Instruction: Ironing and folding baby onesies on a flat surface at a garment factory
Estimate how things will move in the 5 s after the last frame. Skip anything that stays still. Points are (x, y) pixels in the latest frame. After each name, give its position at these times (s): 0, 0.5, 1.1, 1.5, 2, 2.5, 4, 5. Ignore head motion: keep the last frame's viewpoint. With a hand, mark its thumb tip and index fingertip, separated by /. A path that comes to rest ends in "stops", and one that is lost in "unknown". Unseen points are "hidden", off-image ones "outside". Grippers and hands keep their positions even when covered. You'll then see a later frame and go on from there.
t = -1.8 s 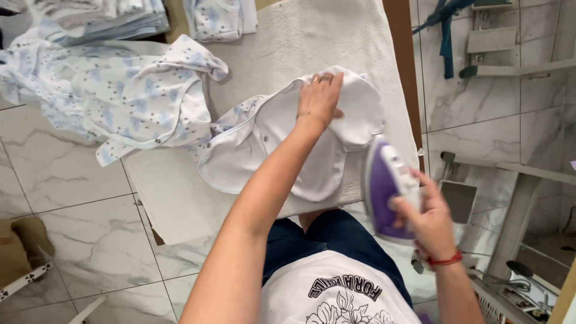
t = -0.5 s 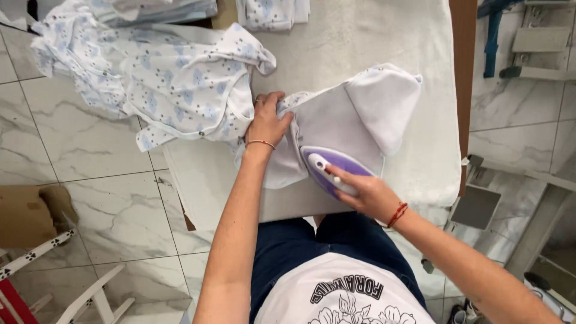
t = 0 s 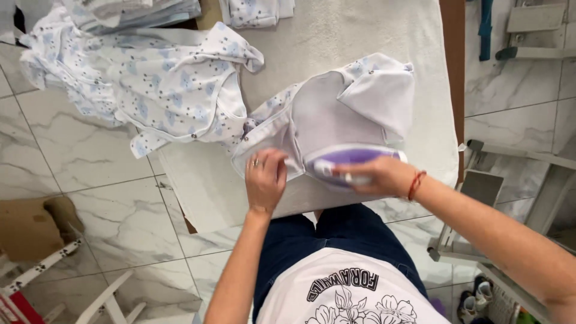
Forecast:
purple and white steam iron: (354, 168) (348, 142) (362, 150) (370, 119) (462, 167) (477, 162) (361, 140) (325, 134)
white baby onesie with blue cloud print: (328, 121) (325, 125) (325, 122) (321, 127) (352, 118) (350, 116) (339, 118) (345, 111)
left hand: (281, 160)/(287, 157) (279, 176)/(284, 174) (262, 172)/(236, 166) (260, 164)/(255, 162) (379, 160)/(368, 148) (384, 179)/(384, 159) (275, 83)/(271, 87) (274, 84)/(270, 89)
right hand: (349, 185)/(331, 166) (343, 154)/(342, 131) (345, 165)/(348, 140) (352, 110)/(368, 80) (445, 174)/(461, 144) (457, 170)/(476, 141) (358, 150)/(363, 121) (319, 147)/(317, 116)

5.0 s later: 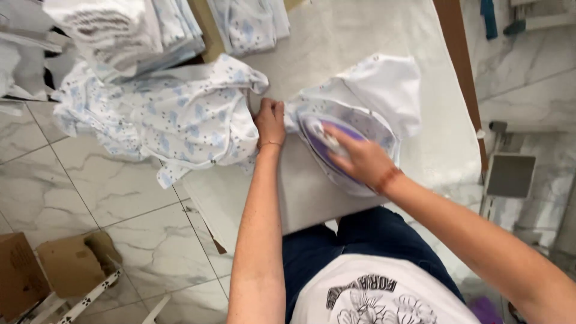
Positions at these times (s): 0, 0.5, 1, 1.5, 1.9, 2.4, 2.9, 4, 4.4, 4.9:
purple and white steam iron: (335, 146) (345, 134) (348, 162) (489, 165) (495, 132) (487, 127) (487, 127) (409, 150) (364, 125) (371, 151)
white baby onesie with blue cloud print: (353, 117) (356, 124) (357, 115) (362, 124) (363, 127) (346, 133) (340, 132) (338, 131) (330, 133) (330, 134)
left hand: (280, 103)/(277, 107) (280, 104)/(276, 106) (281, 103)/(278, 105) (360, 133)/(340, 131) (341, 143)/(333, 141) (310, 160)/(301, 153) (333, 147)/(332, 135) (319, 146)/(321, 132) (317, 146)/(316, 131) (317, 152)/(316, 132)
right hand: (331, 157)/(326, 128) (337, 140)/(326, 116) (335, 166)/(330, 137) (467, 159)/(481, 129) (456, 121)/(502, 83) (367, 155)/(366, 134) (436, 138)/(435, 132) (409, 157)/(414, 128) (362, 125)/(369, 93) (364, 155)/(371, 124)

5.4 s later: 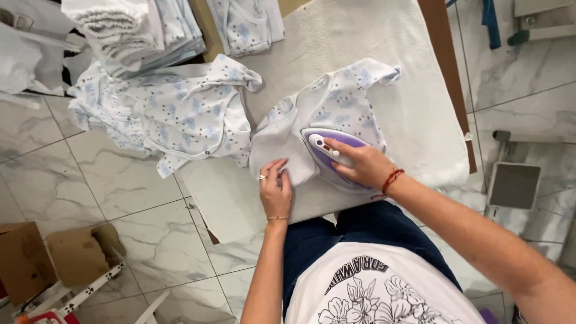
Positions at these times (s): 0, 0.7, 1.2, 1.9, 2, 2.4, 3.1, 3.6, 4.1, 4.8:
purple and white steam iron: (340, 155) (347, 109) (439, 127) (446, 130) stops
white baby onesie with blue cloud print: (320, 126) (321, 133) (328, 131) (324, 129) (324, 128) (323, 130) (318, 130) (325, 131) (339, 121) (345, 125)
left hand: (284, 172)/(286, 160) (282, 175)/(285, 167) (268, 177)/(255, 175) (262, 179)/(259, 190) (262, 181)/(258, 192) (258, 189)/(245, 199) (257, 187)/(244, 190) (268, 180)/(259, 172) (375, 163)/(375, 145) (366, 102)/(363, 101)
right hand: (334, 167)/(324, 141) (338, 113)/(343, 86) (445, 125)/(456, 101) (322, 142)/(325, 128) (307, 153)/(308, 132) (308, 141)/(300, 138) (291, 140)/(297, 135) (296, 129)/(297, 127) (383, 106)/(381, 100) (375, 109)/(376, 99)

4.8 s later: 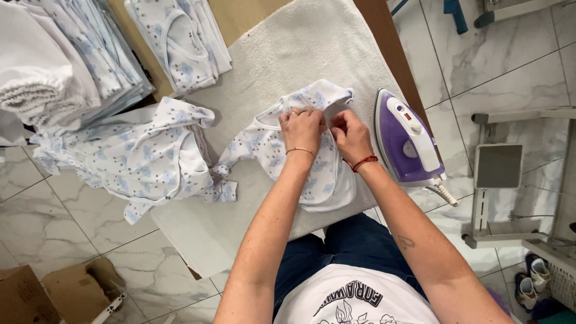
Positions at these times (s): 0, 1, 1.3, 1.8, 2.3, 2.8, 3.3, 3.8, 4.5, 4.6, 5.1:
white baby onesie with blue cloud print: (306, 148) (304, 146) (306, 146) (305, 146) (304, 147) (305, 147) (304, 147) (301, 145) (300, 149) (300, 150) (291, 156)
left hand: (323, 122)/(320, 123) (315, 120)/(320, 124) (316, 127)/(319, 120) (315, 128)/(312, 118) (318, 129)/(313, 122) (318, 127)/(315, 121) (317, 138)/(311, 130) (295, 149)/(296, 146) (319, 144)/(315, 143) (320, 144)/(316, 143) (224, 188)/(210, 189)
right hand: (333, 128)/(332, 119) (330, 127)/(331, 123) (324, 128)/(327, 125) (323, 128)/(328, 127) (323, 129)/(325, 125) (324, 130)/(325, 123) (323, 141)/(328, 133) (323, 138)/(324, 134) (325, 142)/(321, 134) (324, 139)/(323, 129) (348, 175)/(348, 172)

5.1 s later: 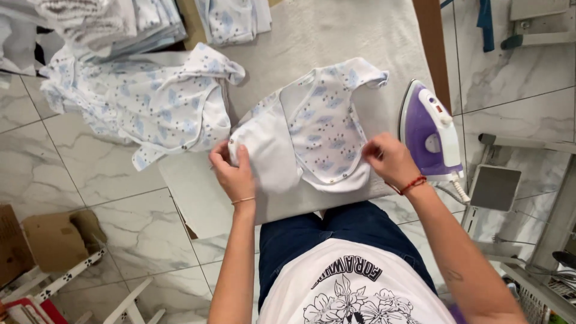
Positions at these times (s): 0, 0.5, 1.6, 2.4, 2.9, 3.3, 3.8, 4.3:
white baby onesie with blue cloud print: (313, 128) (307, 127) (310, 126) (303, 123) (309, 132) (301, 131) stops
left hand: (241, 148)/(226, 146) (322, 187)/(325, 181) (328, 188)/(320, 188) (322, 187)/(314, 186) (322, 180)/(314, 177) (346, 97)/(335, 87) (342, 97)/(337, 93) (341, 87)/(334, 93)
right hand: (365, 157)/(365, 154) (349, 195)/(341, 174) (340, 178)/(343, 172) (326, 183)/(331, 179) (366, 103)/(372, 95) (348, 106)/(347, 99) (349, 95)/(350, 80) (365, 88)/(361, 83)

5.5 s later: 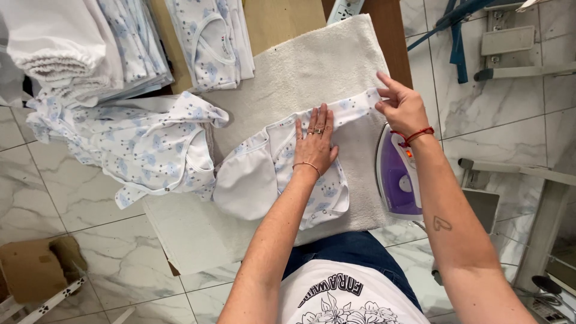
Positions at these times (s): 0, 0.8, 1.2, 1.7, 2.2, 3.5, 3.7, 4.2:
purple and white steam iron: (399, 175) (397, 169) (353, 125) (346, 123) (374, 108) (377, 200) stops
white baby onesie with blue cloud print: (290, 164) (291, 165) (291, 170) (286, 177) (292, 174) (298, 167) (296, 173) (292, 170)
left hand: (336, 149)/(331, 111) (355, 124)/(367, 101) (284, 169)/(288, 156) (237, 216)/(222, 208) (240, 209)/(236, 210) (235, 180)/(223, 171) (238, 193)/(227, 189) (241, 198)/(233, 187)
right hand: (378, 105)/(380, 70) (392, 168)/(413, 154) (340, 121)/(345, 102) (337, 118)/(342, 97) (364, 88)/(383, 72) (254, 175)/(239, 143) (245, 182)/(234, 158) (244, 202)/(248, 186)

